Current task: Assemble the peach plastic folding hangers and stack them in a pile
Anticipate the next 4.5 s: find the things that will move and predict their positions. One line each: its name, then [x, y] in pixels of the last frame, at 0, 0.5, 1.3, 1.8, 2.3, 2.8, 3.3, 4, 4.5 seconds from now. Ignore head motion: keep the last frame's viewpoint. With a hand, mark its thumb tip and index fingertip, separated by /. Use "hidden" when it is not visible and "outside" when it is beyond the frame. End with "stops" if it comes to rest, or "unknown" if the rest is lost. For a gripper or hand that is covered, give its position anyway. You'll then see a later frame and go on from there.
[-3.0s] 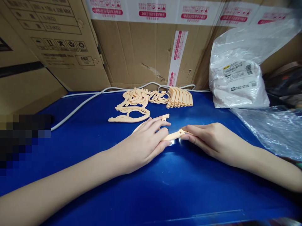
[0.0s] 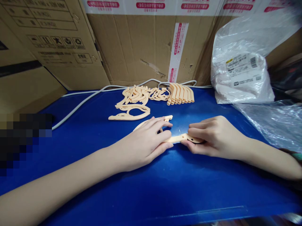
peach plastic folding hanger: [173, 138] [169, 149] [166, 149] [166, 148] [165, 149] [162, 150] [163, 149] [161, 145] [163, 146]
left hand: [171, 145]/[167, 146] [165, 137]/[170, 135] [165, 135]/[168, 125] [165, 134]/[168, 124] [165, 134]/[168, 129] [163, 134]/[167, 130] [162, 134]/[168, 125] [162, 131]/[168, 124] [164, 132]/[168, 126]
right hand: [185, 141]/[200, 146] [188, 157]/[207, 155] [181, 162]/[195, 150] [183, 153]/[193, 146] [182, 138]/[186, 131] [182, 135]/[188, 126] [177, 161]/[171, 144] [182, 156]/[170, 151] [181, 157]/[171, 150]

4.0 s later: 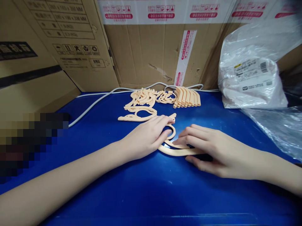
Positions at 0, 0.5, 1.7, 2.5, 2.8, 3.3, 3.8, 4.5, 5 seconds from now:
peach plastic folding hanger: [170, 145] [172, 146] [172, 143] [179, 141] [185, 141] [179, 145] [152, 110] [142, 110] [142, 109]
left hand: [171, 132]/[177, 126] [173, 133]/[176, 128] [170, 129]/[177, 126] [168, 131]/[182, 124] [176, 148]/[183, 119] [181, 161]/[183, 124] [149, 121]/[160, 93] [138, 116]/[144, 98] [141, 117]/[145, 99]
right hand: [190, 156]/[179, 151] [190, 158]/[180, 150] [194, 154]/[180, 154] [191, 138]/[183, 125] [188, 156]/[178, 125] [194, 144]/[181, 124] [194, 129]/[186, 117] [190, 137]/[181, 126] [190, 137]/[181, 126]

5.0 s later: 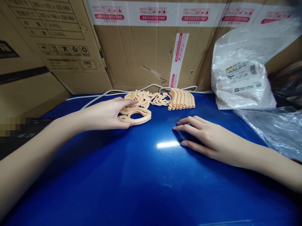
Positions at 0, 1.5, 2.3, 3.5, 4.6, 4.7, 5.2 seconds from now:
left hand: [132, 122]/[137, 102] [133, 124]/[135, 101] [133, 124]/[134, 102] [133, 124]/[134, 101] [149, 127]/[151, 105] [160, 136]/[164, 116] [168, 153]/[170, 132]
right hand: [183, 143]/[174, 131] [184, 143]/[174, 132] [184, 144]/[174, 133] [184, 144]/[175, 132] [184, 144]/[175, 132] [184, 144]/[175, 131] [188, 118]/[184, 112]

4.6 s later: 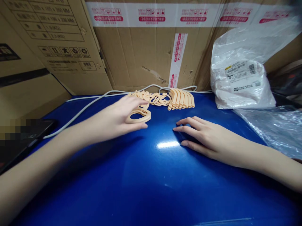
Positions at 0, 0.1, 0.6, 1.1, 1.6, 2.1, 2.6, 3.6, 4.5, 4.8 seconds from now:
peach plastic hanger hook: hidden hidden hidden hidden [150, 99] [153, 89] [158, 135] [155, 134] stops
curved peach hanger arm: hidden hidden hidden hidden hidden hidden [185, 97] [185, 97] [195, 106] [203, 115]
curved peach hanger arm: hidden hidden hidden hidden hidden hidden [186, 96] [190, 97] [199, 105] [207, 114]
left hand: [148, 127]/[150, 105] [159, 136]/[162, 116] [167, 152]/[168, 131] [164, 152]/[166, 131] [160, 151]/[163, 131] [161, 150]/[164, 132] [164, 129]/[157, 143] [159, 128]/[150, 141] stops
right hand: [183, 143]/[174, 132] [183, 143]/[174, 131] [187, 118]/[183, 112] [163, 99]/[163, 99] [151, 98]/[154, 101] [162, 97]/[163, 100] [169, 150]/[170, 152] [196, 110]/[189, 102] [194, 111]/[197, 109] [197, 110]/[208, 116]

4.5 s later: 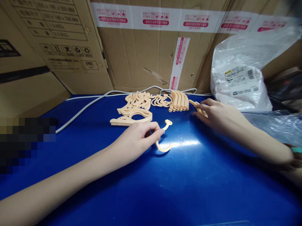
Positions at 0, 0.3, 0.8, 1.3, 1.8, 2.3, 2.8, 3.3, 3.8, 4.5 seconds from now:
peach plastic hanger hook: [160, 137] [160, 137] [159, 137] [163, 145] [163, 158] [186, 117] [189, 113] [195, 112] [196, 114] [193, 116]
curved peach hanger arm: [198, 109] [207, 118] [199, 130] [178, 153] [178, 153] [178, 153] [175, 156] [166, 159] [157, 160] [156, 150]
curved peach hanger arm: [202, 108] [210, 117] [202, 127] [182, 149] stops
left hand: [165, 131]/[154, 144] [166, 130]/[155, 143] [165, 129]/[153, 141] [168, 132]/[153, 144] [176, 143]/[165, 158] [181, 164]/[185, 140] [181, 171]/[186, 152] [173, 149]/[177, 142] [169, 140]/[161, 141] [160, 149]/[156, 149]
right hand: [197, 113]/[199, 112] [200, 113]/[211, 119] [199, 127]/[204, 128] [182, 139]/[175, 129] [182, 145]/[183, 148] [182, 132]/[189, 136] [183, 127]/[188, 133] [184, 125]/[186, 130] [184, 125]/[185, 132] [187, 123]/[185, 130]

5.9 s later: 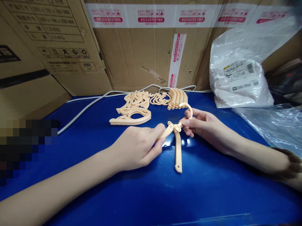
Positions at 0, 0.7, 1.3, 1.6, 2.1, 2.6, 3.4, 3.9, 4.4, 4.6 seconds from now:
peach plastic hanger hook: [189, 113] [186, 116] [186, 116] [186, 119] [187, 113] [187, 115] [189, 117] stops
curved peach hanger arm: [159, 138] [156, 135] [153, 135] [154, 138] [148, 131] [155, 131] [153, 133] stops
left hand: [163, 140]/[159, 143] [160, 139]/[166, 138] [162, 140]/[164, 135] [167, 143]/[166, 138] [161, 131]/[160, 128] [163, 135]/[165, 135] [163, 138]/[166, 133] [162, 139]/[166, 132] stops
right hand: [181, 123]/[188, 119] [181, 125]/[182, 120] [181, 125]/[183, 120] [179, 128]/[185, 125] [180, 121]/[186, 120] [181, 123]/[180, 115] [181, 125]/[180, 116] [182, 126]/[177, 105] [183, 125]/[176, 107] [183, 125]/[176, 108]

